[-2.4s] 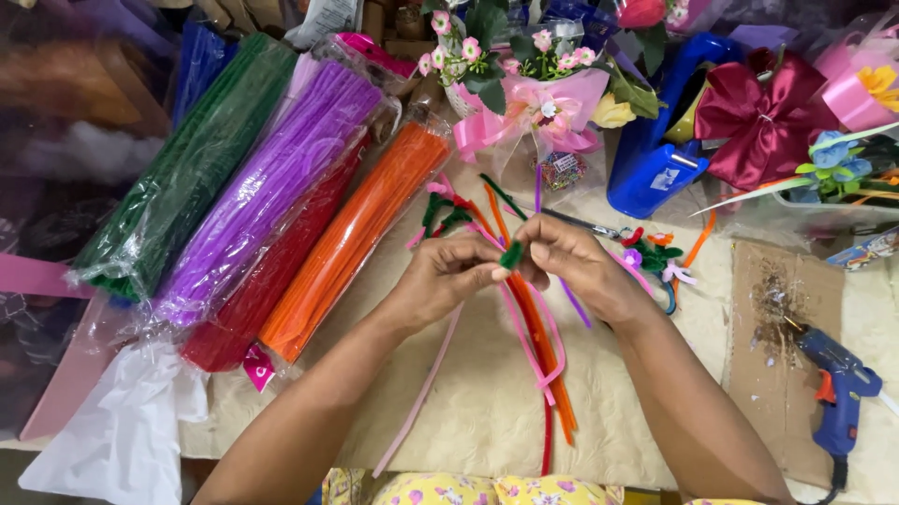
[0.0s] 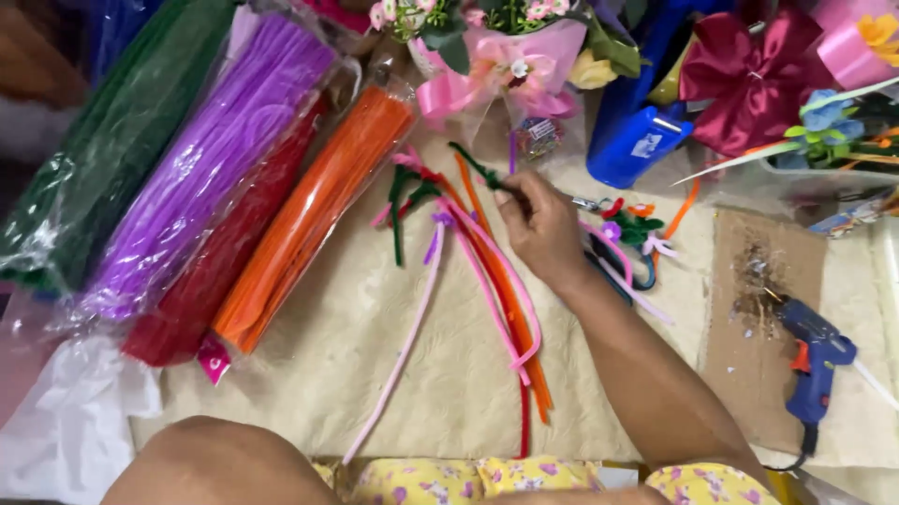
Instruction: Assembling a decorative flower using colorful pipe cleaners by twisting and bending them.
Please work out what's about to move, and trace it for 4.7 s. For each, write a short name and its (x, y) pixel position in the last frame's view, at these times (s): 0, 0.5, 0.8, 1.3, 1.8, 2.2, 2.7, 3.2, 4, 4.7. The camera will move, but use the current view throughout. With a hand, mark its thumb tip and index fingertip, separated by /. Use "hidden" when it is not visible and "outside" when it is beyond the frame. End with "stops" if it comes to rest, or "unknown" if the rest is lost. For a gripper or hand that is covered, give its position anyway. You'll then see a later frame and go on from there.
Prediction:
purple pipe-cleaner flower with pale pink stem: (413, 330) (413, 330) (402, 320) (387, 308) (391, 295) (392, 301) (394, 304) (389, 311) stops
long dark green pipe cleaner: (517, 196) (517, 196) (517, 196) (490, 187) (517, 186) (564, 222) (578, 217) (574, 215) (585, 218) (587, 225)
small bent green pipe-cleaner piece: (493, 180) (482, 222) (495, 228) (495, 228) (495, 228) (495, 228) (495, 228) (495, 228) (495, 228) hidden
right hand: (505, 194)/(504, 190) (503, 225)/(504, 224) (508, 203)/(507, 191) (502, 199)/(504, 189) (523, 195)/(521, 181) (524, 209)/(515, 203) (519, 213)/(514, 209) (519, 206)/(521, 212) (516, 212)/(523, 217) (506, 223)/(505, 229)

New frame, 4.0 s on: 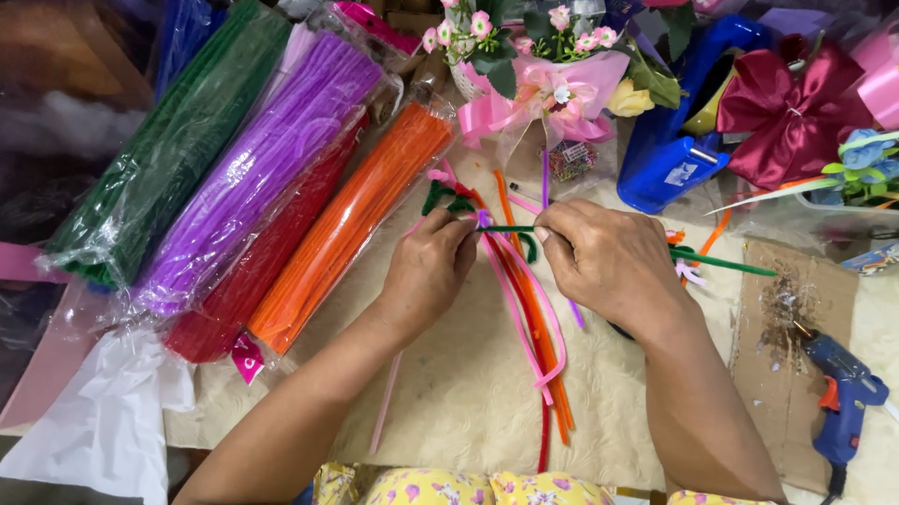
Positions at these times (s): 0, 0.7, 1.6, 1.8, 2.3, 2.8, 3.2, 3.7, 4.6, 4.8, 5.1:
purple pipe-cleaner flower with pale pink stem: (412, 323) (412, 321) (407, 327) (409, 340) (403, 343) (409, 335) (406, 326) (398, 323) (421, 326) (409, 321) (404, 318)
long dark green pipe cleaner: (625, 244) (626, 251) (626, 261) (610, 252) (607, 255) (615, 255) (602, 250) (593, 270) (590, 257) (579, 267) (597, 273)
left hand: (476, 236)/(478, 226) (478, 239)/(481, 228) (479, 244)/(480, 240) (488, 249)/(485, 248) (489, 260)/(489, 257) (493, 280)/(497, 276) (481, 240)/(488, 240) (473, 244)/(471, 243) (480, 235)/(485, 244) (466, 225)/(471, 225) (480, 251)/(482, 258)
right hand: (548, 234)/(555, 239) (538, 244)/(535, 250) (517, 255)/(490, 234) (508, 253)/(503, 248) (515, 255)/(508, 258) (528, 261)/(535, 258) (515, 231)/(519, 249) (511, 272)/(510, 269) (507, 237)/(509, 248) (495, 256)/(507, 268) (507, 271)/(499, 273)

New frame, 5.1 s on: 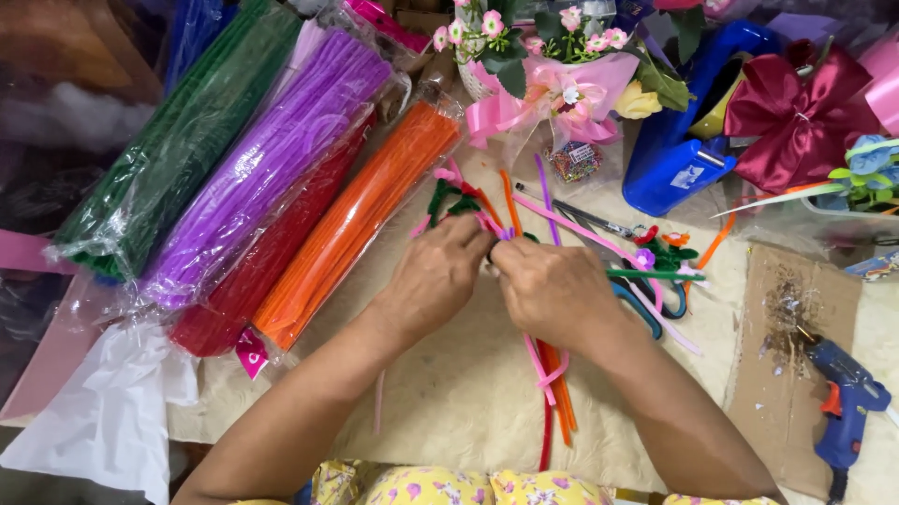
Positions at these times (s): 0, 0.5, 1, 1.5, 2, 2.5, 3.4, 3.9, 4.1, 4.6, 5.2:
purple pipe-cleaner flower with pale pink stem: (407, 316) (421, 326) (410, 318) (420, 314) (419, 315) (412, 306) (410, 310) (410, 308) (429, 310) (457, 315) (473, 317)
long dark green pipe cleaner: (604, 272) (596, 257) (578, 276) (594, 254) (563, 271) (588, 259) (566, 260) (566, 259) (565, 259) (563, 253) (550, 242)
left hand: (485, 250)/(486, 257) (497, 245)/(496, 258) (477, 220)/(477, 222) (515, 274)/(520, 276) (467, 218)/(472, 217) (506, 257)/(507, 268) (478, 223)/(489, 222) (483, 236)/(492, 231) (489, 236)/(495, 228) (509, 248)/(497, 235) (493, 227)/(500, 229)
right hand: (511, 270)/(504, 272) (503, 238)/(513, 259) (491, 255)/(494, 262) (536, 249)/(532, 260) (485, 261)/(492, 277) (522, 254)/(520, 261) (493, 257)/(515, 273) (502, 258)/(515, 275) (496, 255)/(512, 277) (503, 246)/(520, 275) (510, 239)/(513, 265)

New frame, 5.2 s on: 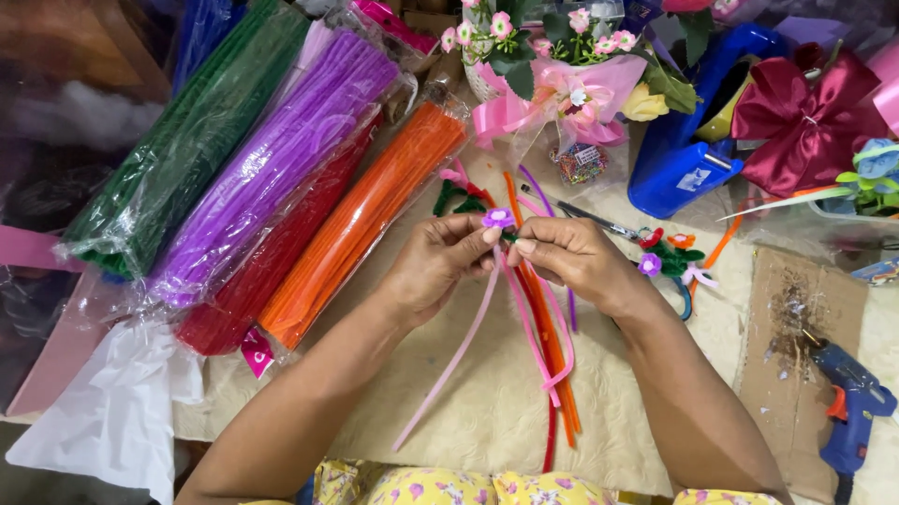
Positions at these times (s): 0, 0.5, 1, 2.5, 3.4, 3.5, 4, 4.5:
purple pipe-cleaner flower with pale pink stem: (478, 320) (471, 318) (478, 320) (554, 310) (542, 317) (515, 316) (465, 307) (417, 312)
long dark green pipe cleaner: (555, 245) (557, 242) (557, 239) (526, 235) (542, 237) (545, 237) (543, 247) (613, 264)
left hand: (498, 230)/(504, 232) (501, 227)/(501, 242) (508, 245)/(510, 243) (502, 234)/(504, 231) (494, 224)/(495, 190) (499, 234)/(496, 193) (491, 224)/(497, 218) (495, 266)/(500, 267)
right hand: (515, 242)/(518, 269) (531, 237)/(523, 259) (532, 230)/(525, 248) (504, 241)/(493, 241) (511, 231)/(509, 228) (514, 228)/(512, 230) (513, 231)/(511, 233) (526, 270)/(532, 270)

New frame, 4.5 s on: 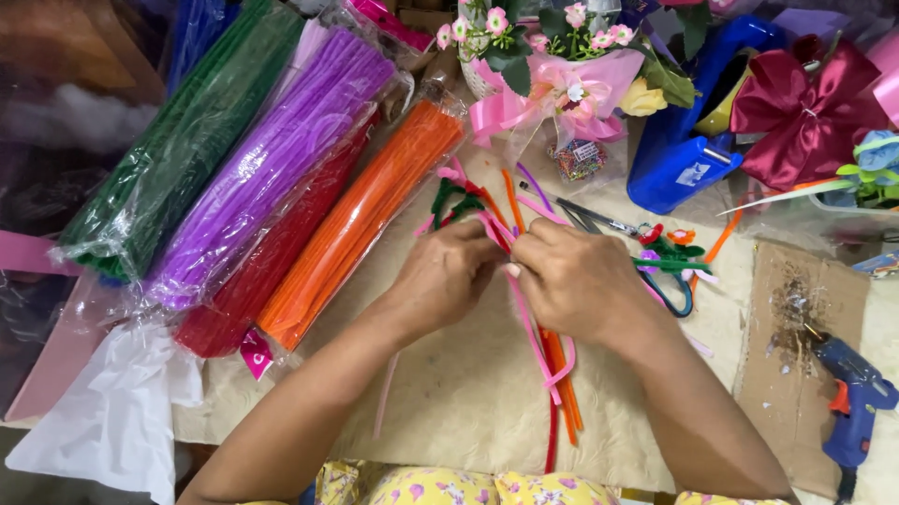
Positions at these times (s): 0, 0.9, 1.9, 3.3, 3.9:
purple pipe-cleaner flower with pale pink stem: (414, 311) (429, 315) (418, 317) (479, 318) (493, 330)
long dark green pipe cleaner: (611, 261) (558, 261) (549, 244) (535, 247) (535, 249)
left hand: (493, 264)/(497, 266) (480, 223)/(489, 221) (490, 239)/(502, 238) (503, 232)/(494, 234) (496, 232)/(494, 232)
right hand: (524, 268)/(529, 268) (495, 245)/(497, 258) (512, 244)/(504, 255) (502, 243)/(503, 268) (499, 245)/(496, 267)

